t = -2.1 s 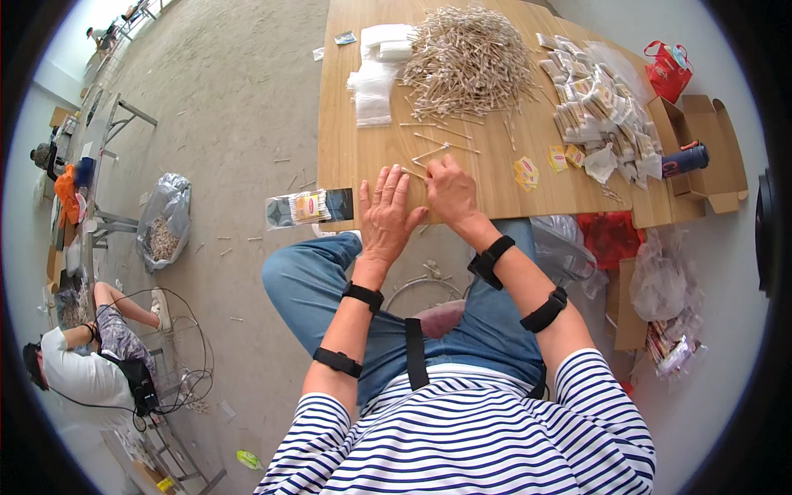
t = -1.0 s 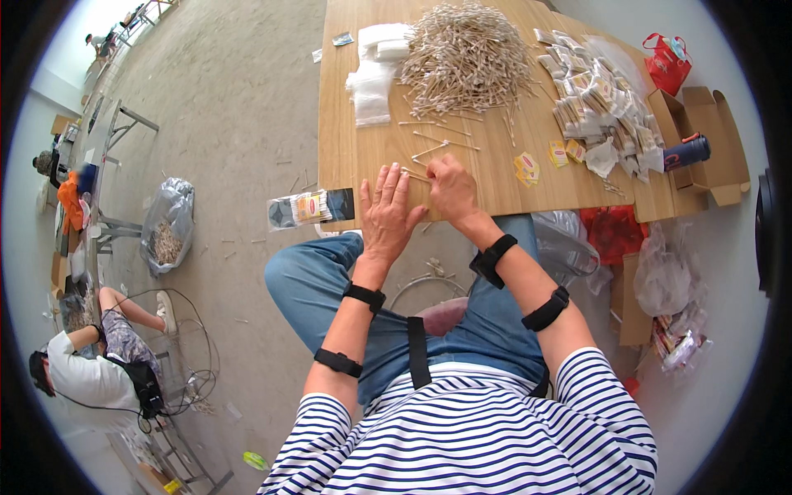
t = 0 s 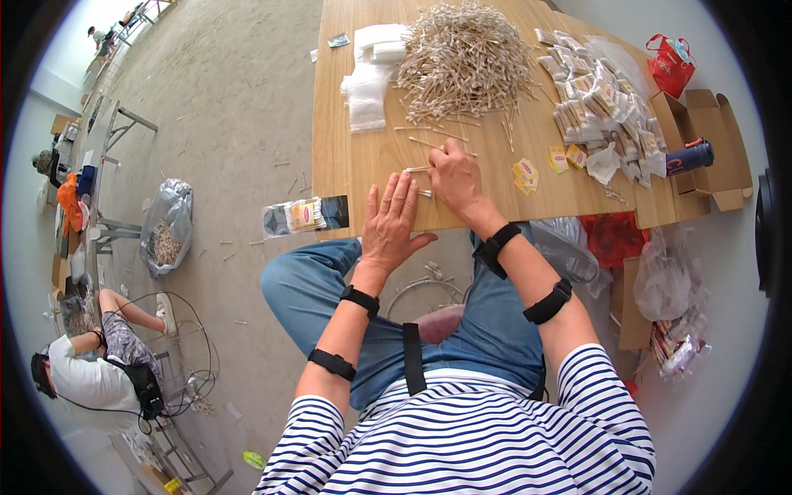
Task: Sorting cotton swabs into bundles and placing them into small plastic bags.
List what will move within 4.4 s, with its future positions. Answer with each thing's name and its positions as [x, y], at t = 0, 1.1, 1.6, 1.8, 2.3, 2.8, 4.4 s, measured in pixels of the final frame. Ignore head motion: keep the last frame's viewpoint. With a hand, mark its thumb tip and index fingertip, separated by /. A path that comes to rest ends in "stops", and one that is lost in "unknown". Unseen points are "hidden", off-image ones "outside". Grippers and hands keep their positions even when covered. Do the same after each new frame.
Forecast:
right hand: [432, 169]/[434, 165] [446, 144]/[446, 145] [449, 148]/[449, 144] [421, 142]/[424, 139] [428, 165]/[427, 168] [426, 182]/[426, 177] [454, 159]/[456, 158]

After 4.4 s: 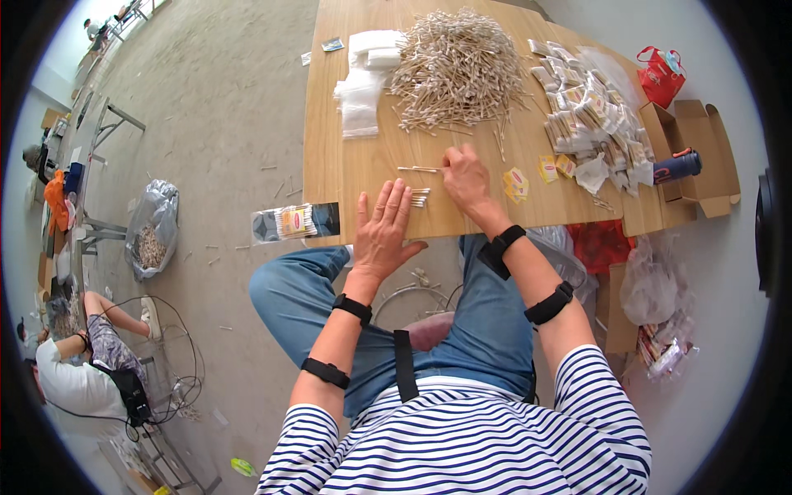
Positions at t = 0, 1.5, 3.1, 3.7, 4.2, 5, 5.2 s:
right hand: [446, 167]/[448, 165] [439, 172]/[437, 157] [454, 139]/[454, 143] [607, 204]/[607, 202] [604, 206]/[604, 196] [580, 188]/[577, 183] [510, 173]/[503, 168]

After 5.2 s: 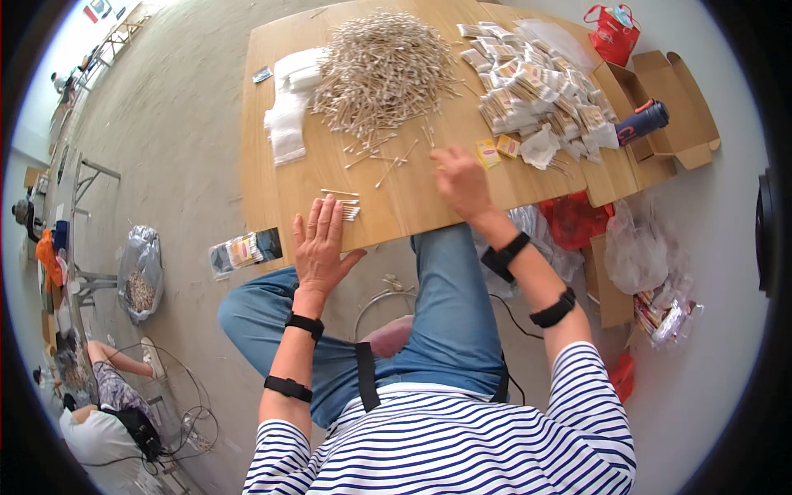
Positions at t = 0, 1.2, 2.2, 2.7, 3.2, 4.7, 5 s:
right hand: [445, 166]/[437, 162] [373, 173]/[374, 173] [394, 184]/[394, 181] [372, 164]/[368, 160] [356, 181]/[361, 179] [359, 187]/[359, 183] [354, 191]/[354, 190]

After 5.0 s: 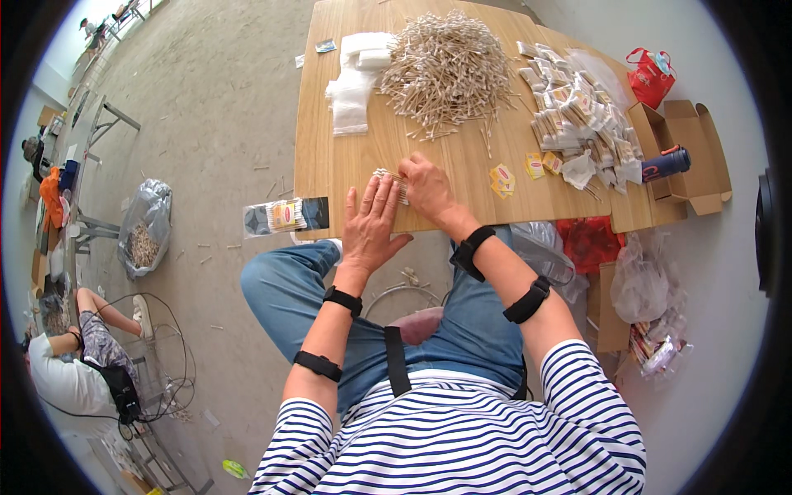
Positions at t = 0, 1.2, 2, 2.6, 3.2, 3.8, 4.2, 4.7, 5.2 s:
bundle of aligned cotton swabs: [396, 186] hidden hidden [374, 199] stops
left hand: [410, 239]/[396, 184] [388, 239]/[393, 178] [384, 235]/[386, 189] [364, 237]/[352, 185] [369, 238]/[352, 183] [362, 231]/[356, 183] [363, 233]/[354, 183] [365, 243]/[358, 211] [365, 242]/[358, 212]
right hand: [404, 177]/[404, 176] [398, 241]/[402, 181] [393, 240]/[396, 188] [392, 242]/[392, 186] [379, 233]/[379, 186] [382, 236]/[379, 184] [380, 231]/[379, 182] [379, 229]/[379, 182] [380, 224]/[379, 182]

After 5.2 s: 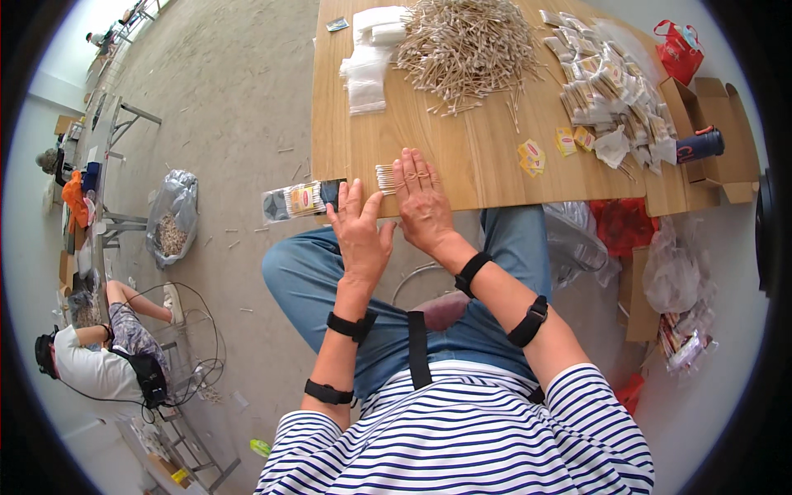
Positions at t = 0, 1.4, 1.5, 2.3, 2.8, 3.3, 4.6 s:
left hand: [388, 223]/[379, 193] [393, 220]/[377, 180] [393, 219]/[377, 178] [391, 219]/[374, 174] [394, 218]/[374, 170] [394, 225]/[375, 172] [375, 220]/[347, 190]
right hand: [403, 204]/[400, 161] [400, 203]/[399, 162] [400, 203]/[399, 161] [404, 203]/[399, 161] [404, 203]/[399, 161] [401, 217]/[398, 165] [415, 215]/[405, 162]

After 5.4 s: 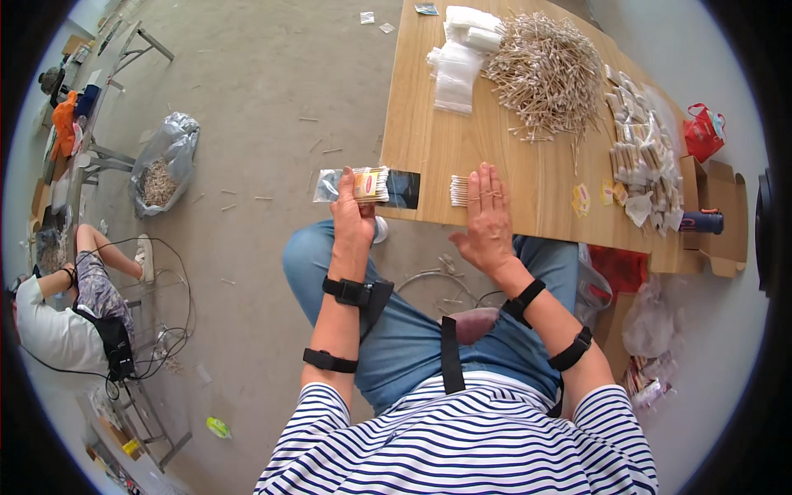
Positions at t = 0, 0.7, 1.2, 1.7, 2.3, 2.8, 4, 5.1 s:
bundle of aligned cotton swabs: [464, 191] [385, 184] [394, 186] [384, 185] [373, 185] [370, 184] stops
small bunch of loose cotton swabs: hidden hidden hidden hidden hidden hidden [527, 130] [492, 148]
left hand: [345, 163]/[352, 174] [347, 170]/[353, 171] [348, 169]/[353, 172] [350, 168]/[356, 173] [333, 165]/[335, 169] [334, 166]/[335, 169] [296, 183]/[288, 181] [471, 208]/[467, 168]
right hand: [456, 234]/[474, 174] [383, 214]/[398, 166] [397, 230]/[426, 167] [374, 226]/[404, 165] [382, 228]/[402, 162] [380, 226]/[398, 161] [496, 146]/[521, 123] [477, 187]/[486, 158]

